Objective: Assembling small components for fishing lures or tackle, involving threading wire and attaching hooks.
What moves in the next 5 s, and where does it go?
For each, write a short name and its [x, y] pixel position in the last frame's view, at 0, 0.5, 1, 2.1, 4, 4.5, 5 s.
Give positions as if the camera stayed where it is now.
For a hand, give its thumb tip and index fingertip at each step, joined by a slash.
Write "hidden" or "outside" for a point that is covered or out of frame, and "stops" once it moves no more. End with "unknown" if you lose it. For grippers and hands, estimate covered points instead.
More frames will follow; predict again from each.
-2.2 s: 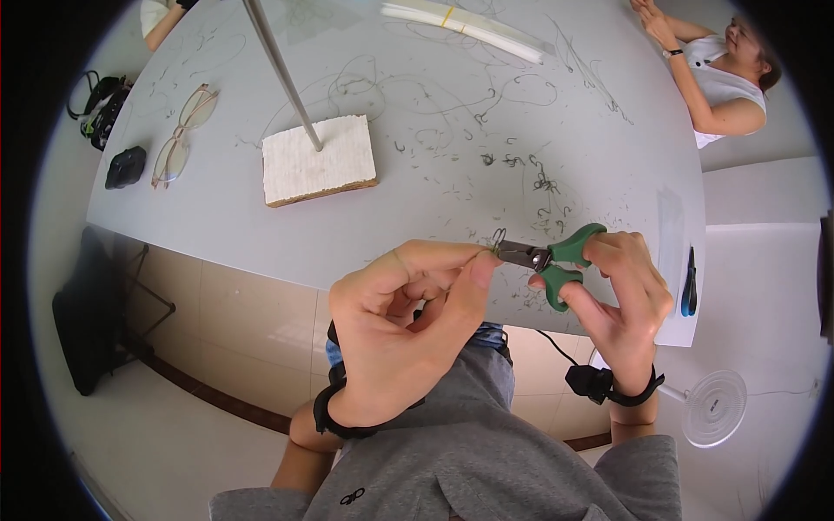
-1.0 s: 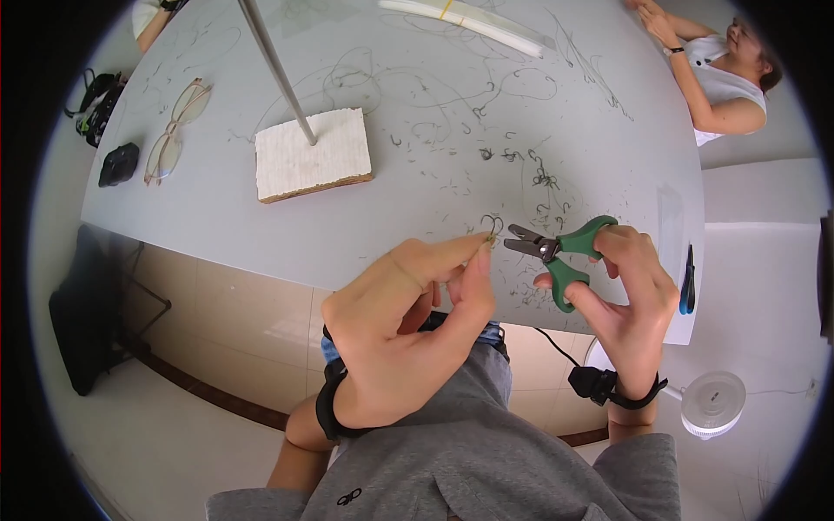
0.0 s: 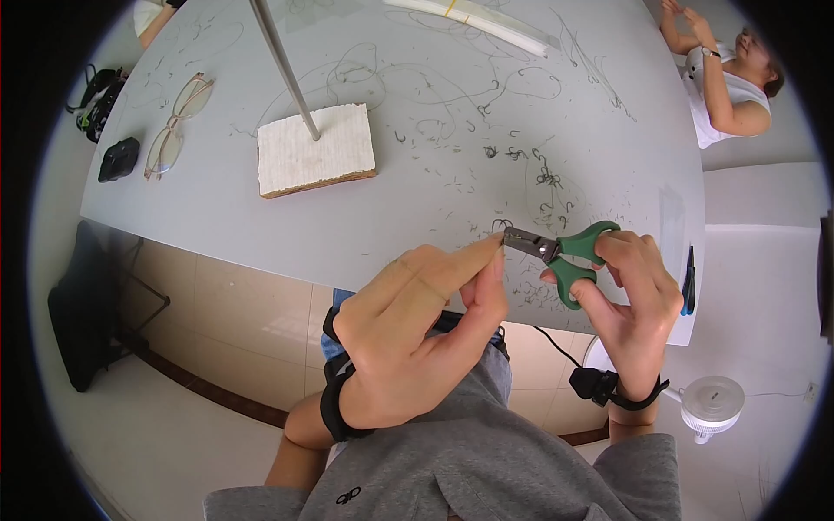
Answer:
green-handled scissors: [558, 253] [605, 145] [581, 144] stops
fishing hooks tied on line: [502, 229] [499, 232] [500, 249] [533, 291] hidden hidden hidden
left hand: [481, 261]/[489, 244] [476, 259]/[482, 246] [482, 281]/[486, 264] [496, 310]/[514, 285] [226, 120]/[288, 80] [232, 241]/[258, 206] [251, 239]/[276, 209]
right hand: [567, 282]/[596, 254] [619, 167]/[630, 154] [578, 198]/[594, 185] [542, 298]/[554, 281] unknown

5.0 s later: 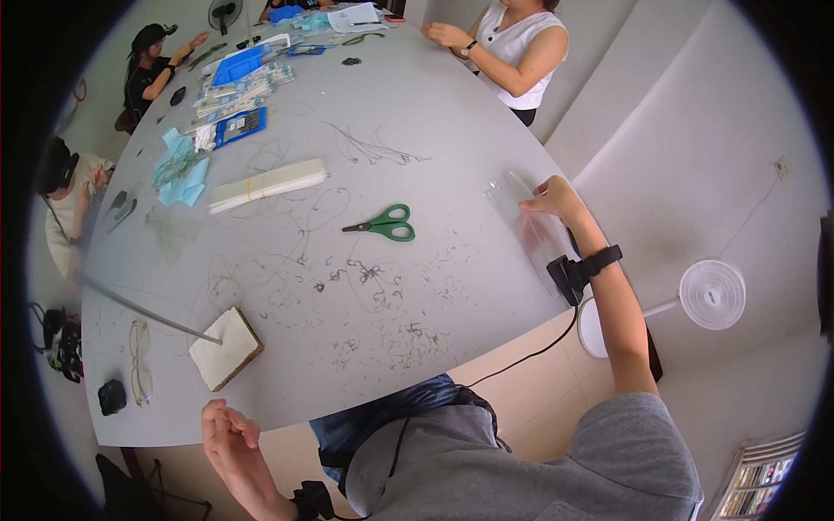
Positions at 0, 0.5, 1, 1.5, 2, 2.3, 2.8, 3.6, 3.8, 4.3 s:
clear plastic sleeve: [532, 228] [530, 229] [257, 194] hidden hidden hidden [49, 218] [175, 279] [159, 300] [133, 273]
left hand: [215, 419]/[220, 396] [233, 412]/[234, 389] [371, 342]/[337, 272] [84, 388]/[96, 364] unknown
right hand: [524, 205]/[540, 195] [537, 181]/[546, 182] [267, 265]/[266, 228] [82, 220]/[85, 208] [115, 276]/[105, 266] [114, 279]/[107, 271] [112, 282]/[108, 272] [158, 294]/[139, 272] [158, 301]/[157, 289] [160, 293]/[157, 285]

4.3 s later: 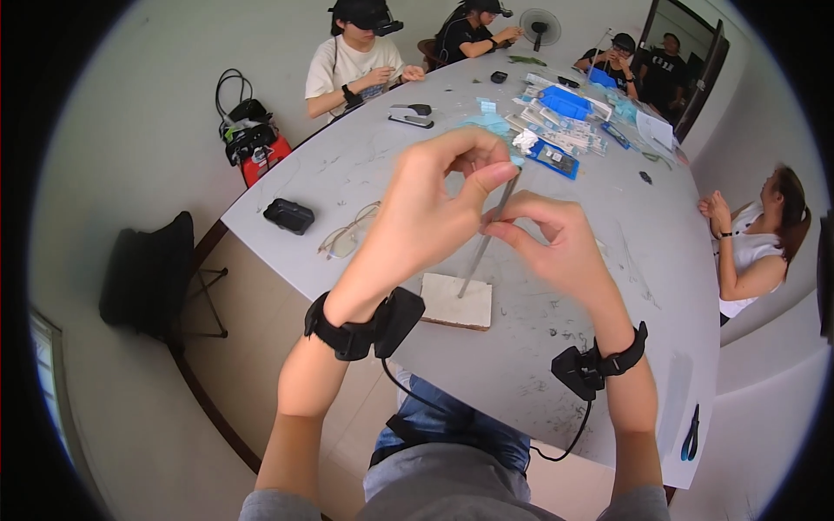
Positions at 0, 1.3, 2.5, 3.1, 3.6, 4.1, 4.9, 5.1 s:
fishing hooks tied on line: hidden hidden [642, 302] [645, 306] [647, 308] [642, 319] [615, 365] [593, 348]
clear plastic sleeve: [499, 202] [448, 165] hidden hidden hidden hidden hidden hidden
left hand: [503, 169]/[502, 164] [413, 112]/[416, 107] [360, 309]/[370, 297] [415, 322]/[417, 309] [447, 339]/[449, 330] [495, 337]/[494, 333] [619, 357]/[618, 358] [596, 342]/[592, 346]
right hand: [494, 233]/[492, 224] [460, 176]/[461, 173] [645, 278]/[663, 282] [671, 293]/[675, 292] [680, 290]/[680, 289] [714, 262]/[717, 255] [634, 342]/[638, 317] [634, 341]/[639, 312]

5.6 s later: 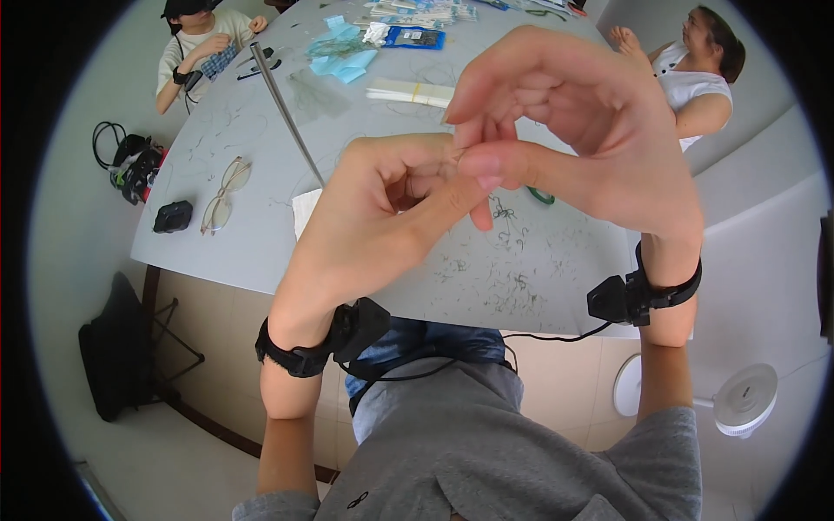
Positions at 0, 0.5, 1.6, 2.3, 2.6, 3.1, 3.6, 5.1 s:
fishing hooks tied on line: [456, 159] hidden [467, 243] [479, 240] [450, 247] [436, 249] [491, 228] [489, 283]
left hand: [485, 186]/[499, 180] [496, 122]/[529, 170] [479, 72]/[526, 155] [457, 52]/[507, 137] [466, 63]/[515, 153] [451, 73]/[501, 161] [347, 347]/[348, 364] [468, 291]/[471, 285]
right hand: [479, 167]/[457, 109] [526, 193]/[524, 158] [488, 208]/[448, 237] [493, 233]/[477, 255] [457, 242]/[446, 259] [454, 250]/[441, 261] [497, 228]/[498, 232] [490, 286]/[495, 270]

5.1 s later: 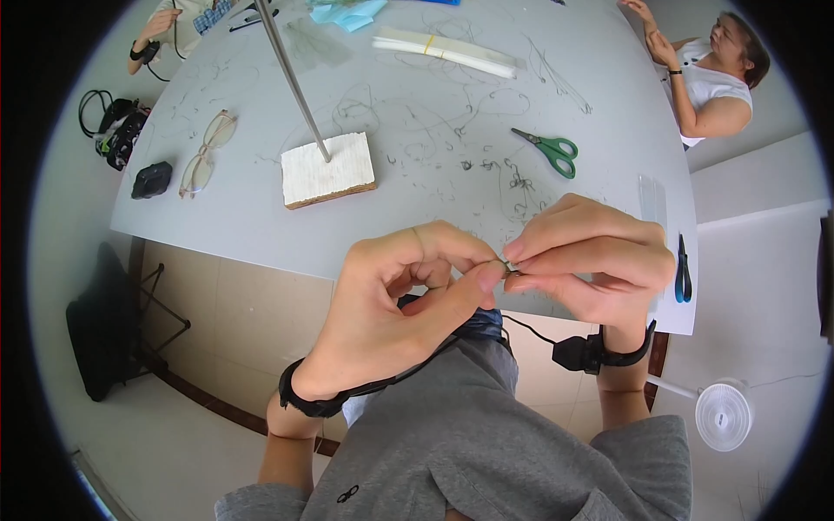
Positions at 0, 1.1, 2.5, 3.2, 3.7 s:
blue and black pliers: [683, 271] [683, 271] [683, 271] [683, 254] [698, 262]
fishing hooks tied on line: [507, 267] [503, 249] [499, 247] [450, 224] [473, 230]
left hand: [488, 279]/[491, 272] [448, 279]/[479, 238] [468, 270]/[474, 256] [442, 240]/[443, 227] [451, 252]/[452, 239]
right hand: [515, 276]/[525, 260] [511, 267]/[515, 250] [491, 268]/[502, 225] [693, 248]/[699, 252] [692, 270]/[696, 275]

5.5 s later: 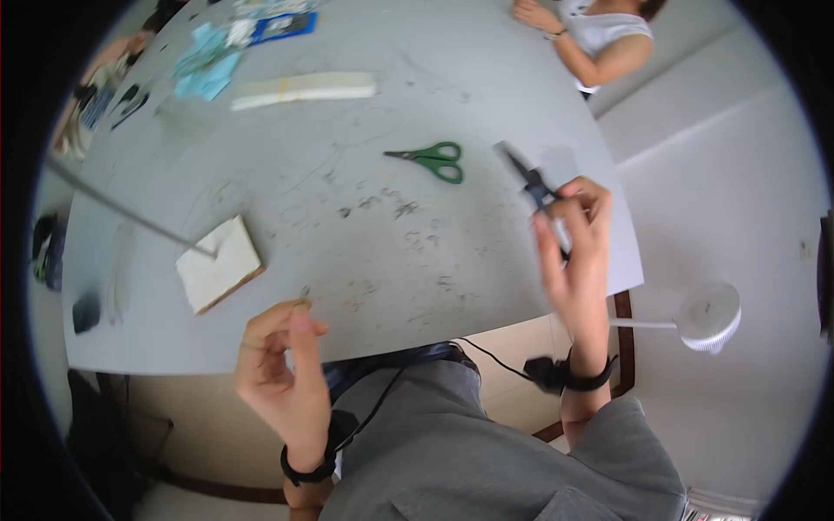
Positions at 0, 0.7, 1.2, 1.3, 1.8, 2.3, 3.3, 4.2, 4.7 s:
green-handled scissors: [431, 159] [431, 159] [437, 157] [456, 139] [425, 261] [383, 282] [387, 282] [399, 263] [396, 269]
blue and black pliers: [538, 193] [600, 224] stops
fishing hooks tied on line: [305, 294] [322, 301] [311, 301] [307, 296] [312, 293] [316, 289] [316, 282] [333, 268] [338, 271]
left hand: [303, 314]/[302, 306] [316, 319]/[314, 311] [304, 318]/[300, 312] [302, 314]/[297, 306] [308, 315]/[299, 304] [314, 315]/[302, 301] [322, 308]/[303, 299] [333, 297]/[322, 286] [336, 303]/[321, 290]
right hand: [528, 240]/[541, 234] [592, 193]/[601, 186] [461, 164]/[464, 150] [475, 153]/[478, 141] [425, 288]/[434, 236] [416, 307]/[414, 260] [421, 299]/[421, 264] [439, 289]/[438, 247] [439, 288]/[437, 251]

